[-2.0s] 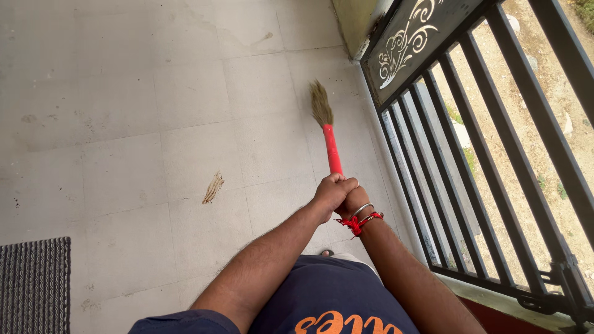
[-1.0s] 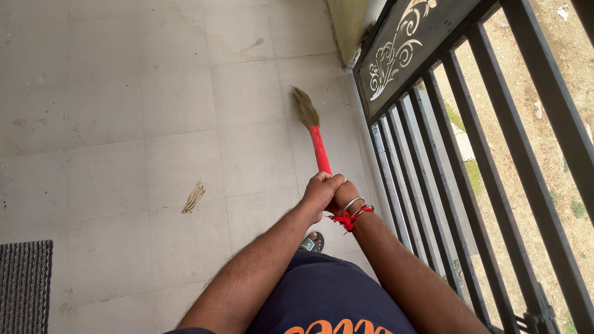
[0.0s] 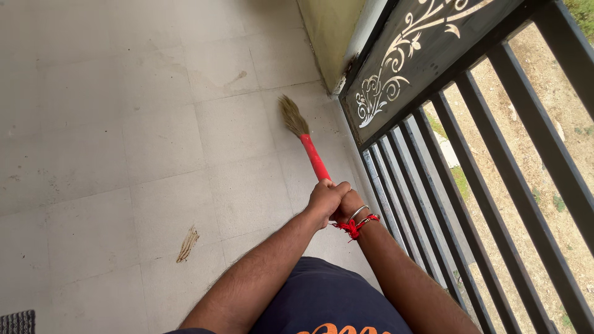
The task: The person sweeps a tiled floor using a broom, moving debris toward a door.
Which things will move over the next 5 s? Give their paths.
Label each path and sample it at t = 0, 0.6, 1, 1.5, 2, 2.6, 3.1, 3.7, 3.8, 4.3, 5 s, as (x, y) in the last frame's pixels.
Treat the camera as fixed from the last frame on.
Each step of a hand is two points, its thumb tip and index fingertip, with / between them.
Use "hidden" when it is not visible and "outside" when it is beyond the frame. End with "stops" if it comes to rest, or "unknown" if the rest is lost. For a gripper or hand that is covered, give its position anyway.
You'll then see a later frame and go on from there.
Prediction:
grass broom with red handle: (309, 147) (320, 156) (318, 115) (331, 132) (307, 114) (325, 143) (280, 184) (305, 229) (295, 234) (284, 284) (299, 280)
left hand: (348, 186)/(339, 191) (332, 168)/(329, 176) (348, 135)/(343, 144) (349, 134)/(347, 144) (342, 128)/(320, 139) (341, 176)/(332, 179) (316, 214)/(312, 214) (324, 232)/(320, 238) (325, 240)/(323, 247) (354, 285)/(344, 288) (360, 318)/(342, 308)
right hand: (332, 188)/(329, 194) (321, 178)/(316, 183) (333, 146)/(327, 152) (334, 150)/(330, 155) (319, 146)/(316, 154) (323, 181)/(320, 189) (303, 210)/(301, 217) (305, 231)/(306, 238) (305, 237)/(305, 244) (334, 286)/(334, 296) (328, 304)/(328, 306)

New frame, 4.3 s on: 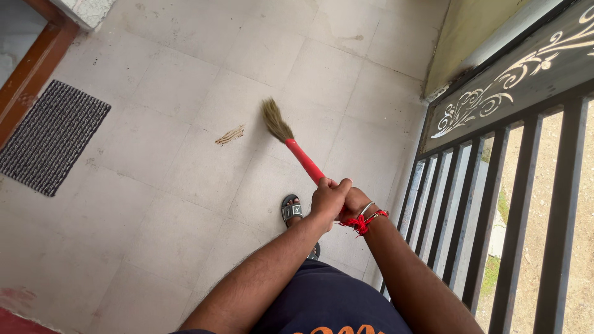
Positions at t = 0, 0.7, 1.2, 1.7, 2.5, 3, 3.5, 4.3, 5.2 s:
grass broom with red handle: (296, 150) (311, 148) (277, 183) (218, 153) (198, 172) (163, 232) (210, 243) (241, 284) (259, 295)
left hand: (349, 181)/(338, 188) (340, 194)/(328, 193) (310, 203)/(313, 210) (248, 200)/(251, 200) (222, 212)/(228, 213) (225, 245)/(228, 245) (253, 273)/(258, 270) (287, 307)/(296, 309) outside
right hand: (330, 186)/(324, 193) (317, 192)/(315, 196) (306, 206)/(302, 216) (251, 205)/(252, 206) (237, 219)/(240, 212) (226, 257)/(226, 248) (260, 271)/(258, 265) (300, 290)/(303, 298) (309, 318)/(313, 321)

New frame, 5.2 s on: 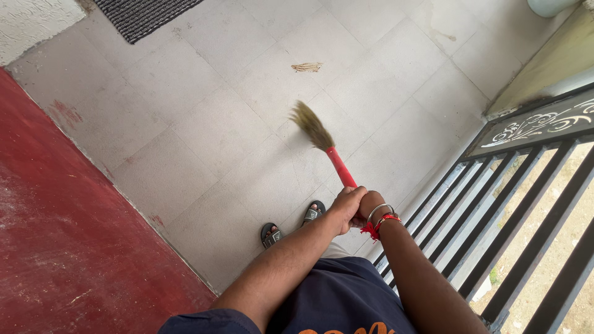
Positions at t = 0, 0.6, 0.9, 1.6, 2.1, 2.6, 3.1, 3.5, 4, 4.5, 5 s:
grass broom with red handle: (334, 157) (295, 100) (301, 134) (327, 82) (333, 84) (275, 49) (290, 40) (234, 31) (263, 14) outside outside
left hand: (365, 189)/(366, 196) (364, 155)/(342, 151) (356, 142)/(348, 153) (366, 116)/(354, 121) (355, 98)/(353, 108) (318, 68)/(313, 78) (306, 60)/(306, 70) (276, 45)/(271, 56) (281, 21)/(282, 33) outside/(257, 18) outside
right hand: (355, 204)/(356, 209) (336, 163)/(332, 165) (339, 159)/(337, 168) (346, 130)/(342, 138) (340, 124)/(338, 132) (313, 96)/(311, 106) (310, 88)/(306, 95) (279, 76)/(279, 84) (284, 61)/(281, 69) (266, 35)/(265, 45) (255, 17)/(253, 27)

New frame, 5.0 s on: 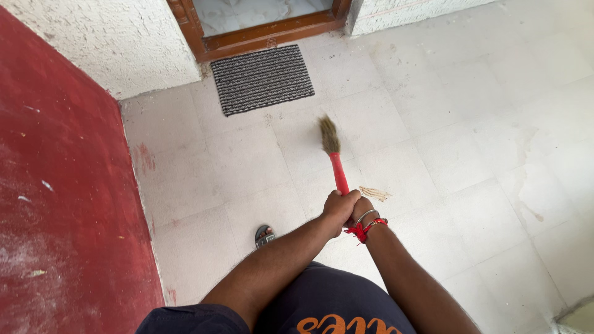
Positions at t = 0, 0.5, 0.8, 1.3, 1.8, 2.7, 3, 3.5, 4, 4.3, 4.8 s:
grass broom with red handle: (336, 161) (273, 134) (288, 136) (295, 132) (340, 104) (349, 70) (336, 68) (333, 29) (346, 33) (351, 7) (362, 5)
left hand: (358, 194)/(351, 198) (316, 160)/(306, 170) (314, 158)/(310, 166) (323, 156)/(318, 167) (357, 130)/(348, 138) (369, 94)/(358, 103) (358, 77)/(351, 92) (357, 42)/(341, 59) (367, 31)/(360, 45) (371, 14)/(361, 33) (380, 3)/(370, 20)
right hand: (349, 199)/(343, 205) (312, 172)/(307, 176) (313, 170)/(309, 175) (322, 171)/(317, 175) (349, 143)/(343, 145) (355, 116)/(351, 121) (346, 112)/(344, 120) (341, 86)/(340, 90) (351, 90)/(353, 92) (353, 59)/(351, 63) (363, 57)/(360, 62)

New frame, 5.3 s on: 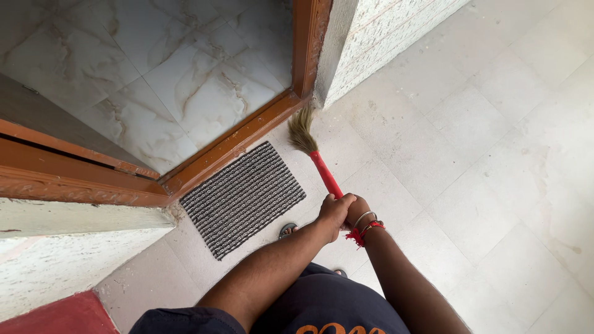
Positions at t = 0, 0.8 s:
grass broom with red handle: (317, 161) (363, 182)
left hand: (354, 196)/(346, 200) (388, 220)/(377, 229)
right hand: (344, 214)/(343, 209) (369, 241)/(371, 241)

